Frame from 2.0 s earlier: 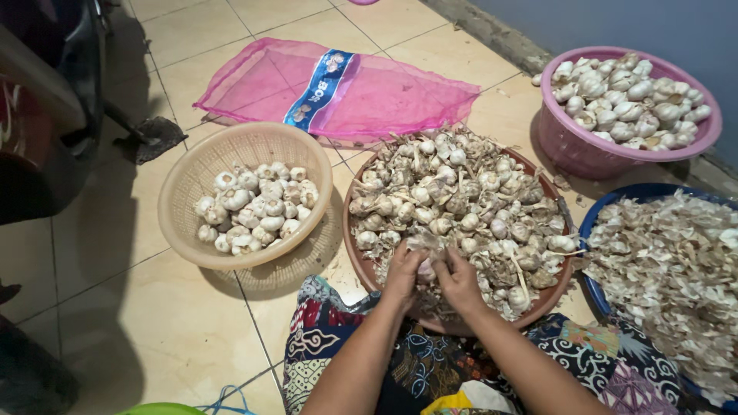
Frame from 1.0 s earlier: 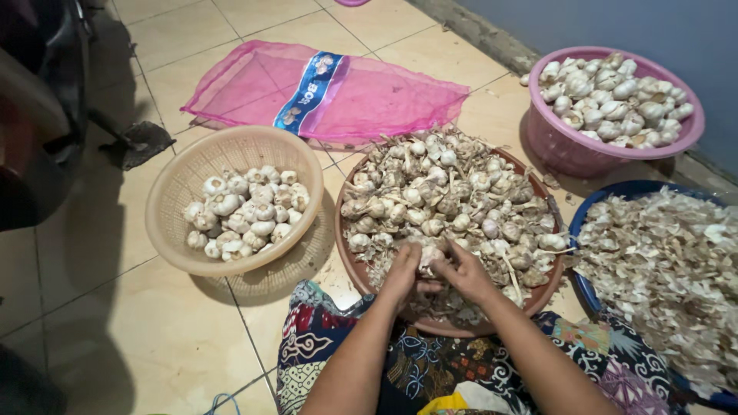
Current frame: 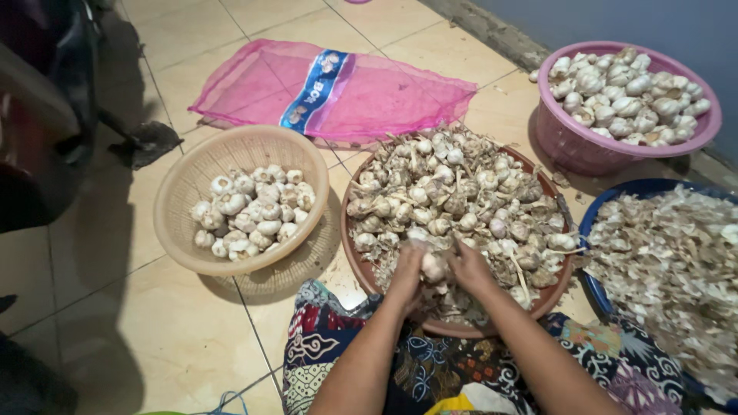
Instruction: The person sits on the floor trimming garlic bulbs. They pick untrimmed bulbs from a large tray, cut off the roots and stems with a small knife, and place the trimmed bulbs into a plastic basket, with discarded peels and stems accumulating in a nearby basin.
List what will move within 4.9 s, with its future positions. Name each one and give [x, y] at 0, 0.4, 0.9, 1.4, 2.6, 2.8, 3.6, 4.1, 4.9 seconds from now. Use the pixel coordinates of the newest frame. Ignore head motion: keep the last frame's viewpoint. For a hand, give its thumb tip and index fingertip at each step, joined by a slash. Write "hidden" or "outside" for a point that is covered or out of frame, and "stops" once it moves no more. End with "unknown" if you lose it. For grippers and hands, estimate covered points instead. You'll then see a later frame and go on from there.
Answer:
small green-handled knife: hidden hidden [462, 252] [482, 268] [469, 273] hidden hidden hidden hidden
left hand: [423, 245]/[428, 244] [421, 246]/[424, 249] [448, 275]/[426, 247] [441, 263]/[436, 246] [454, 271]/[435, 249] [453, 282]/[427, 248] [410, 243]/[419, 240] [422, 252]/[425, 244] [433, 252]/[431, 248]
right hand: [443, 251]/[444, 249] [433, 259]/[436, 252] [444, 252]/[444, 253] [455, 243]/[457, 240] [453, 248]/[452, 256] [445, 258]/[447, 254] [460, 255]/[453, 235] [458, 253]/[450, 239] [448, 265]/[449, 257]

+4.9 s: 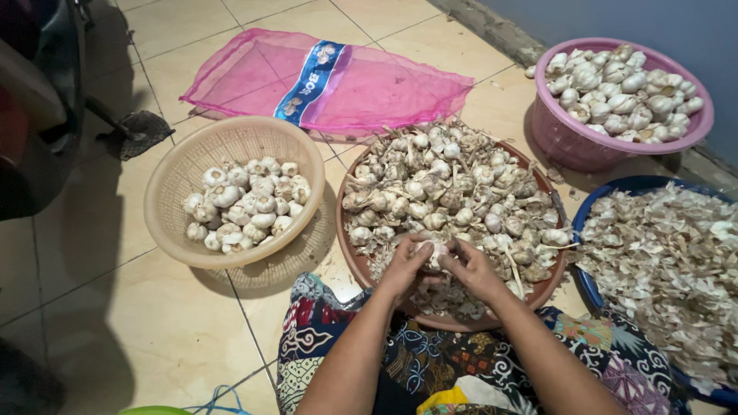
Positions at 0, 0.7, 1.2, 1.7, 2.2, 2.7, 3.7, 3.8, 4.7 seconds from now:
garlic bulb: [434, 256] [431, 252] [423, 248] [426, 265] [443, 250] [451, 251] [444, 240] [440, 243] [441, 257]
small green-handled knife: hidden hidden hidden hidden [469, 259] [463, 278] [473, 250] stops
left hand: [428, 247]/[426, 243] [436, 251]/[428, 245] [413, 234]/[417, 235] [421, 245]/[423, 250] [438, 255]/[439, 244] [436, 251]/[435, 250] [439, 250]/[435, 237] [434, 250]/[435, 242] [450, 271]/[439, 247]
right hand: [443, 260]/[444, 252] [437, 252]/[439, 250] [442, 257]/[440, 242] [434, 254]/[438, 257] [448, 252]/[445, 239] [466, 240]/[446, 251] [452, 249]/[452, 237] [446, 241]/[449, 242] [446, 247]/[446, 256]

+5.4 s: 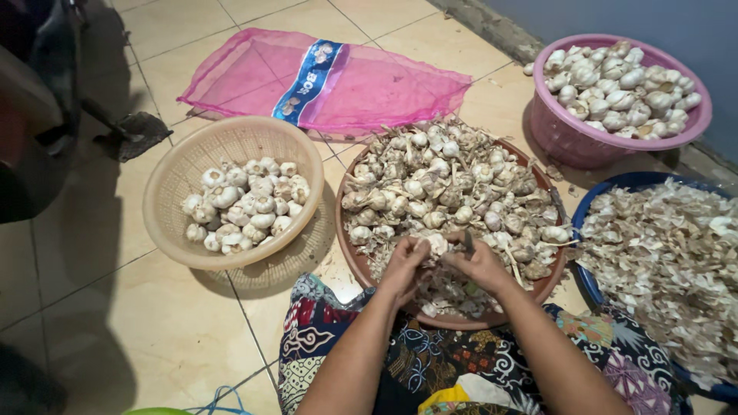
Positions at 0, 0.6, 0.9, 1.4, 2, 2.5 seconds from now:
garlic bulb: [435, 246] [426, 260] [437, 275] [428, 258] [433, 267] [289, 196]
small green-handled knife: [470, 255] [450, 254] [455, 254] [457, 252] [465, 264] [471, 274]
left hand: [427, 241]/[426, 243] [418, 246]/[421, 251] [434, 248]/[436, 251] [421, 242]/[423, 245] [430, 246]/[427, 247] [352, 198]/[286, 200]
right hand: [443, 257]/[443, 240] [431, 246]/[431, 250] [437, 249]/[437, 247] [438, 251]/[442, 240] [440, 249]/[439, 248] [454, 237]/[449, 252]

